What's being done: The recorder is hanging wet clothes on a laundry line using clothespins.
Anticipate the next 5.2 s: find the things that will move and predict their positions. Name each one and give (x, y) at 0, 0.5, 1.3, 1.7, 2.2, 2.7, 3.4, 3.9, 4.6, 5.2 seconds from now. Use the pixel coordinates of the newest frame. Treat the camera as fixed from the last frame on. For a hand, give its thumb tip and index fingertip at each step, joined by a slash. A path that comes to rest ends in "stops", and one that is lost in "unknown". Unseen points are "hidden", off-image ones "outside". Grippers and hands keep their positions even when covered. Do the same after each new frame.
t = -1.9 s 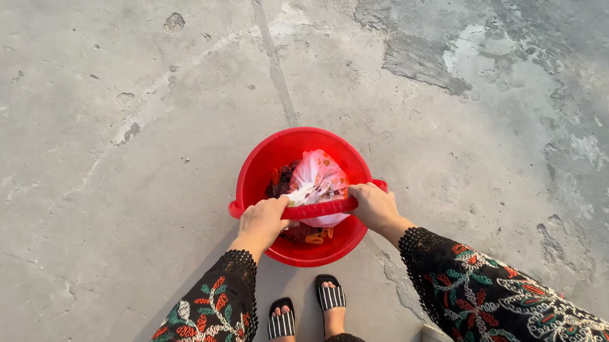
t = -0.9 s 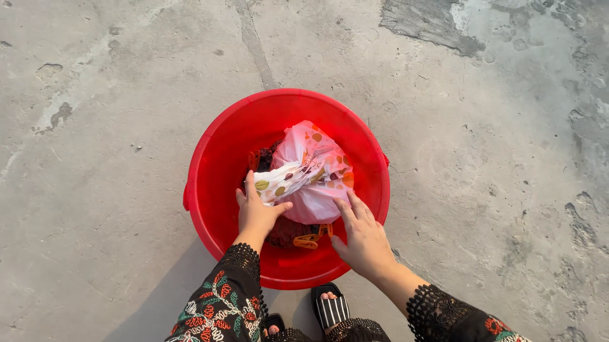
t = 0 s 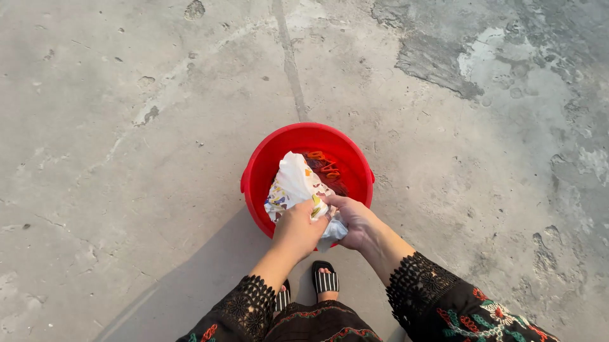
white patterned plastic bag: (298, 192) (72, 279) hidden hidden hidden hidden hidden hidden hidden hidden
left hand: (328, 216)/(320, 213) (99, 306)/(78, 243) outside unknown
right hand: (321, 194)/(310, 198) (214, 186)/(197, 190) outside unknown

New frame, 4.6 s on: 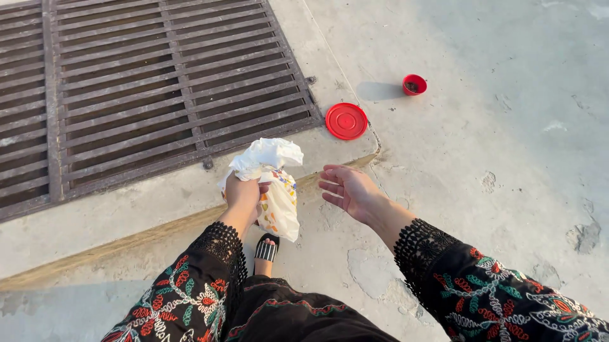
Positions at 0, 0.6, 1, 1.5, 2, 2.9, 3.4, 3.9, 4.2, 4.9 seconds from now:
white patterned plastic bag: (271, 188) (326, 122) (403, 109) (403, 109) (403, 109) hidden hidden hidden hidden hidden
left hand: (256, 170)/(258, 167) (290, 157)/(286, 156) (321, 139)/(305, 126) (366, 151)/(370, 112) (443, 154)/(471, 109) (534, 335)/outside outside outside outside outside
right hand: (335, 168)/(325, 168) (359, 171)/(361, 156) (361, 167)/(363, 148) (414, 169)/(421, 133) (491, 184)/(531, 148) outside outside outside outside outside

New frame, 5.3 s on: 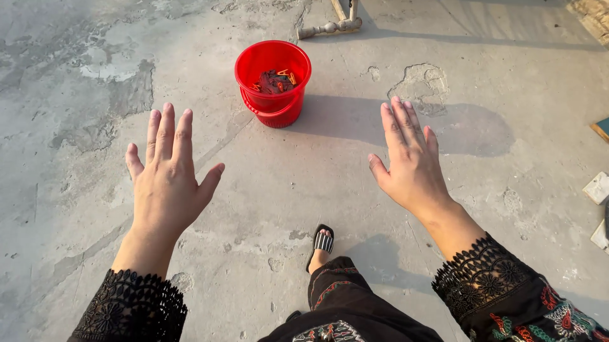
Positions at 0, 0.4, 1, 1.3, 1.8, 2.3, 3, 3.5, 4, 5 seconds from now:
light brown scarf: hidden hidden hidden hidden hidden hidden hidden (252, 82) outside outside
left hand: (222, 167)/(184, 113) (224, 63)/(191, 7) outside outside outside (239, 46)/(239, 27) (250, 73)/(240, 63) (254, 85)/(244, 66) (263, 13)/(248, 6) outside
right hand: (371, 160)/(386, 108) (350, 67)/(361, 16) (312, 8)/outside outside (285, 4)/outside (273, 51)/(272, 36) (264, 110)/(268, 97) (258, 84)/(264, 89) outside outside

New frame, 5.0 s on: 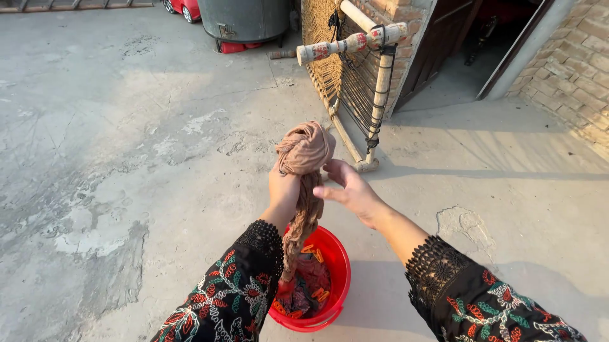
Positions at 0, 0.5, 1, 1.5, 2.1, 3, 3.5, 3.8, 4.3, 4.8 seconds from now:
light brown scarf: (304, 176) (297, 173) (317, 201) (300, 187) (289, 226) (296, 225) (283, 215) (288, 211) (313, 189) (309, 202)
left hand: (300, 160)/(299, 153) (262, 136)/(267, 135) (286, 205)/(248, 172) (309, 169)/(309, 167) (330, 205)/(311, 176) (329, 198)/(327, 190) (308, 178)/(308, 159) (311, 172)/(304, 151) (286, 131)/(283, 133) (325, 196)/(296, 149)
right hand: (320, 181)/(322, 167) (340, 192)/(336, 184) (322, 130)/(321, 115) (321, 168)/(325, 111) (335, 191)/(335, 183) (320, 173)/(315, 162) (323, 183)/(325, 182) (315, 181)/(318, 172) (309, 177)/(312, 164) (292, 163)/(290, 152)

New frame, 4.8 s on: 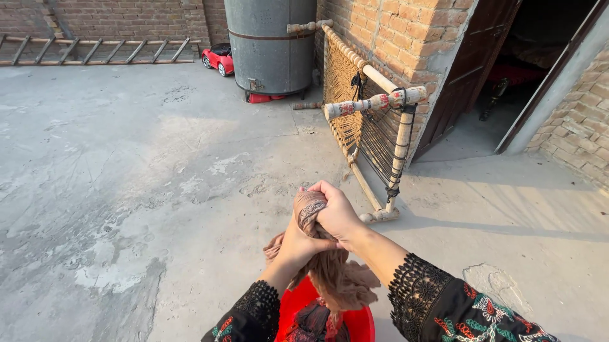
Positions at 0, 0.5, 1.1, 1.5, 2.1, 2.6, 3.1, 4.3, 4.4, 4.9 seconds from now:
light brown scarf: (325, 252) (317, 267) (320, 292) (322, 295) (311, 246) (336, 232) (321, 233) (271, 216) (273, 211) (268, 196)
left hand: (343, 248)/(314, 196) (332, 237)/(341, 244) (346, 236)/(343, 230) (332, 217)/(329, 216) (319, 185)/(320, 183) (340, 234)/(345, 227) (350, 247)/(346, 245) (242, 204)/(250, 207) (237, 191)/(249, 192) (258, 200)/(254, 183)
right hand: (309, 210)/(308, 198) (314, 222)/(298, 185) (296, 220)/(308, 218) (293, 205)/(306, 206) (307, 241)/(310, 204) (324, 202)/(318, 193) (307, 218)/(313, 202) (339, 168)/(332, 176) (345, 154)/(332, 167) (336, 164)/(340, 168)

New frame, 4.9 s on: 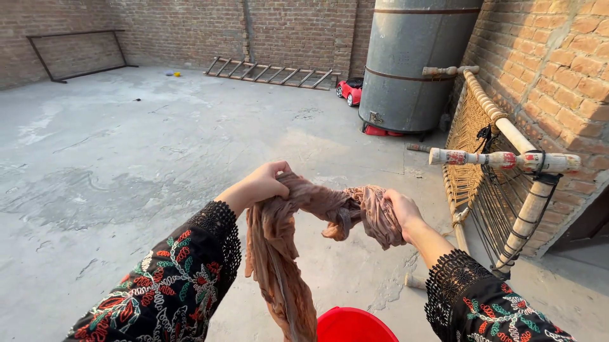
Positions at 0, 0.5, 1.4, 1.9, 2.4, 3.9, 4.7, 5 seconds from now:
light brown scarf: (303, 199) (299, 181) (291, 152) (284, 31) outside outside outside outside
left hand: (286, 195)/(290, 182) (232, 161)/(234, 155) (303, 166)/(293, 123) outside outside outside outside outside
right hand: (382, 197)/(386, 204) (381, 149)/(376, 153) (341, 78)/(329, 78) outside outside outside outside outside

